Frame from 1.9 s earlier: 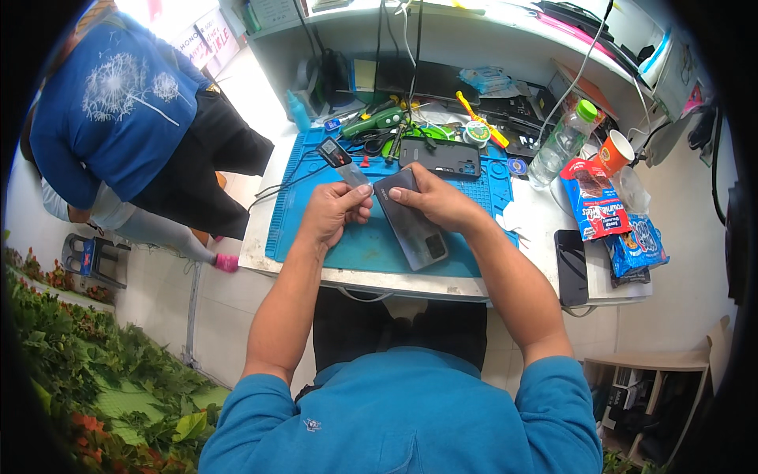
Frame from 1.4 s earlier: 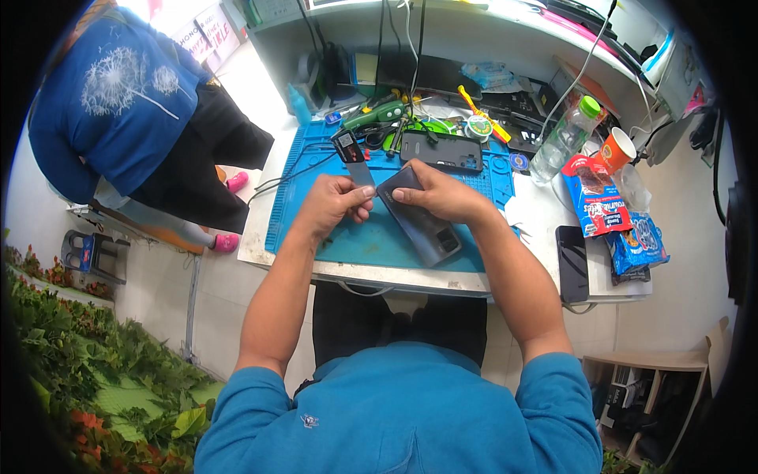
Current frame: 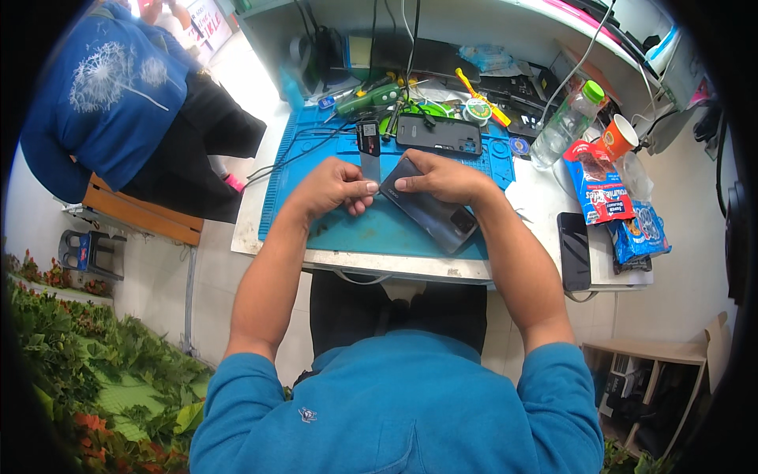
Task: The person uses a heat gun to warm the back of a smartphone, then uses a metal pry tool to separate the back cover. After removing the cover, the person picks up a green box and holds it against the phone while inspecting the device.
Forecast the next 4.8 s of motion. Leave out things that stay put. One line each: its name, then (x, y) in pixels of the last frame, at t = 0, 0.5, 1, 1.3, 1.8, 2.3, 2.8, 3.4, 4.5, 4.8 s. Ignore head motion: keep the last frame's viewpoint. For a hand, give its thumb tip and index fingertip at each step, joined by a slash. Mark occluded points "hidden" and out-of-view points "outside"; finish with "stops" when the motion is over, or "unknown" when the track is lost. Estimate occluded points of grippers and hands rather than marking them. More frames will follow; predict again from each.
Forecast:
gray smartphone: (428, 205) (417, 200) (413, 199) (425, 209) (410, 218) stops
flat metal pry tool with black label: (370, 152) (356, 139) (355, 131) (353, 152) (339, 222) stops
green screen protector card: (426, 109) (426, 109) (426, 109) (426, 109) (426, 109) (426, 109) (433, 109) (438, 112) (443, 100) (410, 106)
left hand: (377, 188)/(371, 195) (370, 168)/(368, 177) (370, 163)/(365, 175) (357, 186)/(350, 202) (293, 151)/(298, 168) (385, 108)/(396, 99) (423, 111)/(432, 97) (427, 116)/(437, 97) (428, 49)/(425, 50) (373, 58)/(372, 64)
right hand: (396, 186)/(401, 179) (388, 174)/(392, 166) (387, 165)/(393, 164) (393, 160)/(398, 171) (374, 201)/(389, 188) (453, 119)/(453, 116) (450, 105)/(451, 99) (454, 102)/(449, 97) (442, 74)/(445, 81) (436, 102)/(442, 120)

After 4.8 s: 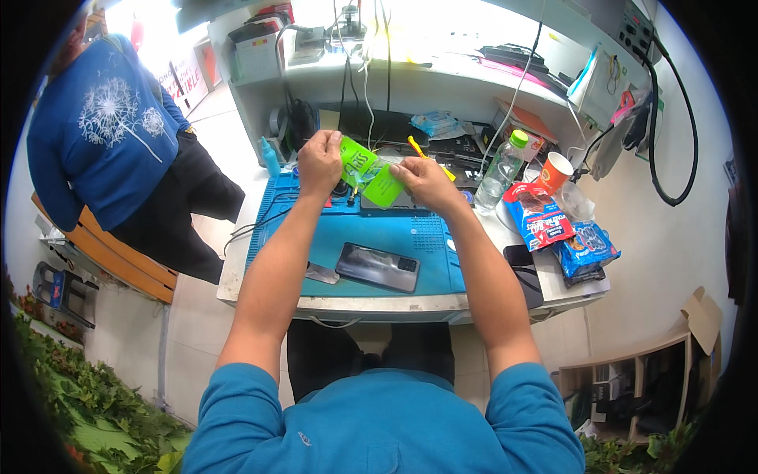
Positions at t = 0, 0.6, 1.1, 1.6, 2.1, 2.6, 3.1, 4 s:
gray smartphone: (378, 267) (378, 267) (372, 270) (376, 264) (375, 261) (374, 259) (368, 251) (364, 254)
green screen protector card: (370, 173) (368, 186) (265, 229) (261, 239) (284, 240) (297, 222) (292, 210) (291, 204)
left hand: (340, 132)/(339, 137) (351, 196)/(362, 153) (294, 244)/(289, 233) (294, 255)/(290, 246) (317, 249)/(311, 245) (333, 232)/(330, 227) (332, 219)/(327, 216) (333, 219)/(329, 217)
right hand: (390, 168)/(396, 183) (385, 161)/(380, 182) (360, 282)/(361, 246) (352, 263)/(362, 237) (346, 241)/(359, 238) (352, 225)/(358, 228) (360, 215)/(363, 212) (354, 222)/(369, 214)

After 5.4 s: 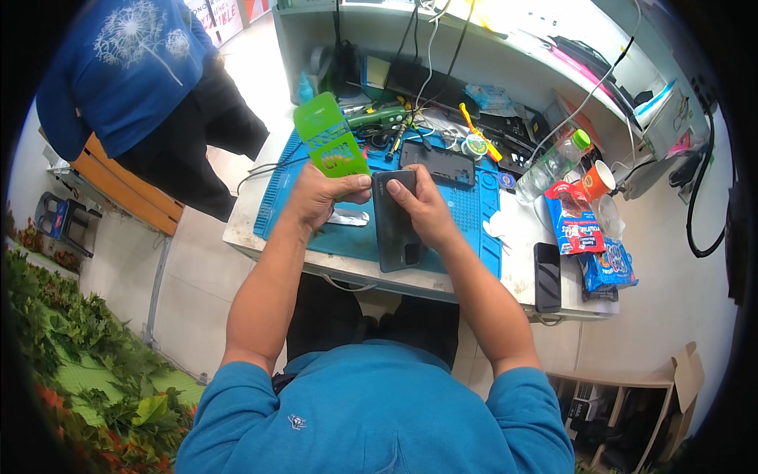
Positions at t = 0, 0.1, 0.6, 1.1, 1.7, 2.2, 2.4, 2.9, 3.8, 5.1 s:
green screen protector card: (330, 140) (331, 140) (344, 153) (351, 160) (352, 158) (332, 156) (327, 157) (337, 147) (358, 157) (360, 156)
small blue squeeze bottle: (306, 89) (306, 89) (306, 89) (306, 89) (306, 89) (306, 89) (306, 89) (306, 89) (306, 89) (321, 205)
left hand: (367, 180)/(362, 165) (366, 180)/(362, 166) (365, 199)/(362, 178) (367, 201)/(360, 194) (368, 194)/(363, 192) (365, 179)/(362, 181) (364, 176)/(361, 179) (372, 179)/(366, 179) (365, 175)/(362, 184) (318, 218)/(313, 192)
right hand: (391, 181)/(396, 178) (390, 181)/(393, 179) (381, 199)/(388, 192) (379, 205)/(385, 196) (380, 201)/(384, 196) (382, 187)/(385, 189) (382, 184)/(385, 187) (384, 189)/(390, 187) (377, 205)/(383, 196) (395, 186)/(389, 183)

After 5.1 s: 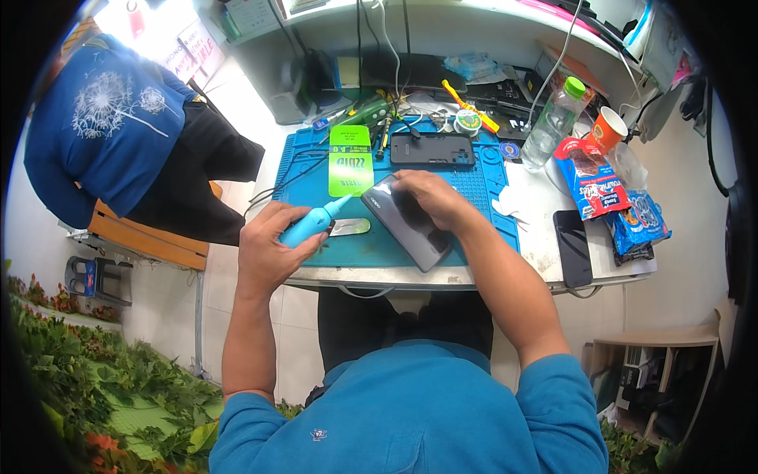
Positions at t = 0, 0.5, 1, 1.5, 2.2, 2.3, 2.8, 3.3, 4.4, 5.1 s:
green screen protector card: (351, 161) (350, 165) (350, 166) (335, 190) (323, 189) (321, 192) (323, 195) (323, 194) (341, 177) (351, 172)
small blue squeeze bottle: (311, 224) (312, 224) (271, 157) (276, 112) (284, 115) stops
left hand: (317, 235)/(306, 210) (313, 233)/(306, 208) (283, 167)/(271, 151) (291, 119)/(271, 114) (286, 164)/(301, 189) (322, 191)/(330, 207) (355, 211)/(351, 209) (359, 211)/(353, 211) (366, 197)/(363, 199) (367, 197)/(363, 192)
right hand: (392, 184)/(388, 181) (392, 185)/(388, 180) (388, 187)/(386, 189) (379, 251)/(385, 197) (379, 234)/(375, 184) (377, 238)/(374, 192) (380, 242)/(377, 202) (378, 240)/(379, 200) (379, 244)/(385, 209) (379, 247)/(391, 213)

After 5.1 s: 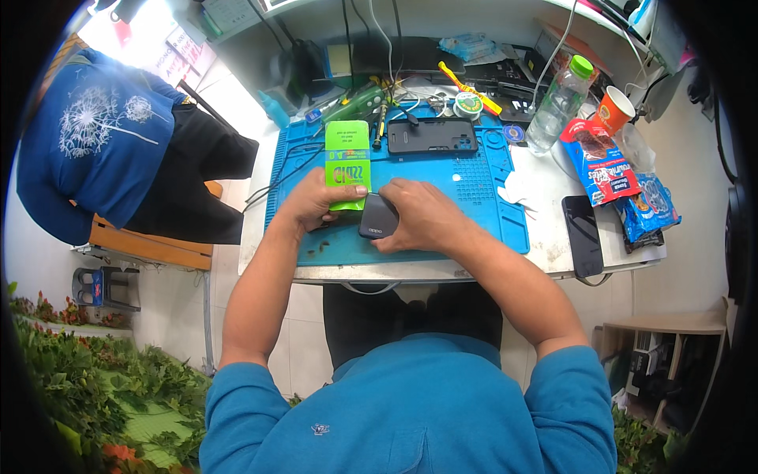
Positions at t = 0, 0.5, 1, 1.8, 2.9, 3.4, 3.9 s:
gray smartphone: (403, 222) (404, 223) (404, 209) (404, 198) (404, 207) (406, 212) (398, 215)
green screen protector card: (347, 165) (356, 163) (350, 156) (361, 144) (351, 158) (348, 167) (327, 169)
small blue squeeze bottle: (274, 110) (274, 110) (274, 110) (318, 200) (265, 123) (274, 106) (276, 110)
left hand: (365, 190)/(361, 184) (369, 190)/(363, 185) (274, 108)/(265, 116) (325, 217)/(314, 194) (276, 136)/(262, 121) (284, 113)/(263, 105) (356, 195)/(352, 186)
right hand: (381, 242)/(392, 205) (382, 243)/(393, 207) (378, 233)/(384, 187) (378, 218)/(392, 181) (380, 230)/(391, 192) (385, 237)/(387, 193) (378, 240)/(376, 181)

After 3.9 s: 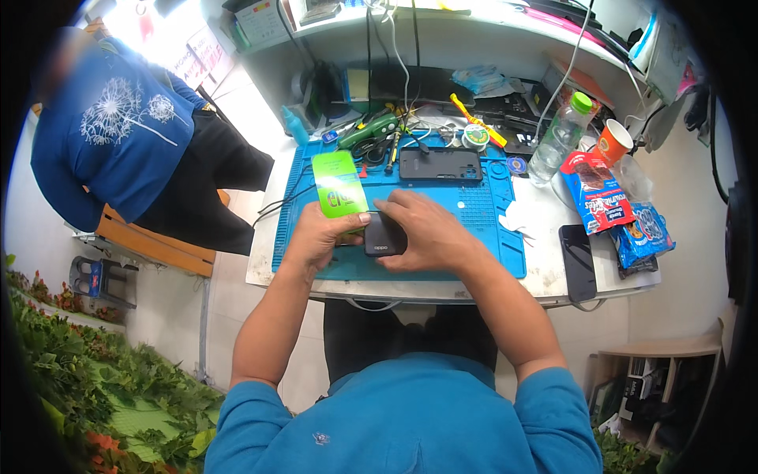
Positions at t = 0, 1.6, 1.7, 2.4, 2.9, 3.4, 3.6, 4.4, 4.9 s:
gray smartphone: (404, 237) (436, 251) (437, 252) (437, 251) (443, 251) (443, 259) (440, 257) stops
green screen protector card: (340, 190) (366, 239) (365, 242) (361, 241) (372, 235) (378, 243) (375, 239) (377, 233) (371, 240)
left hand: (366, 216)/(362, 208) (388, 266)/(387, 257) (388, 268)/(387, 259) (394, 263)/(396, 259) (411, 267)/(408, 259) (416, 277)/(411, 254) (410, 274)/(407, 257) (409, 266)/(405, 260) (405, 266)/(406, 254)
right hand: (383, 260)/(385, 204) (436, 222)/(426, 210) (437, 222)/(427, 209) (438, 224)/(436, 204) (454, 217)/(435, 209) (450, 223)/(452, 205) (444, 226)/(455, 204) (437, 225)/(449, 203) (437, 223)/(448, 205)

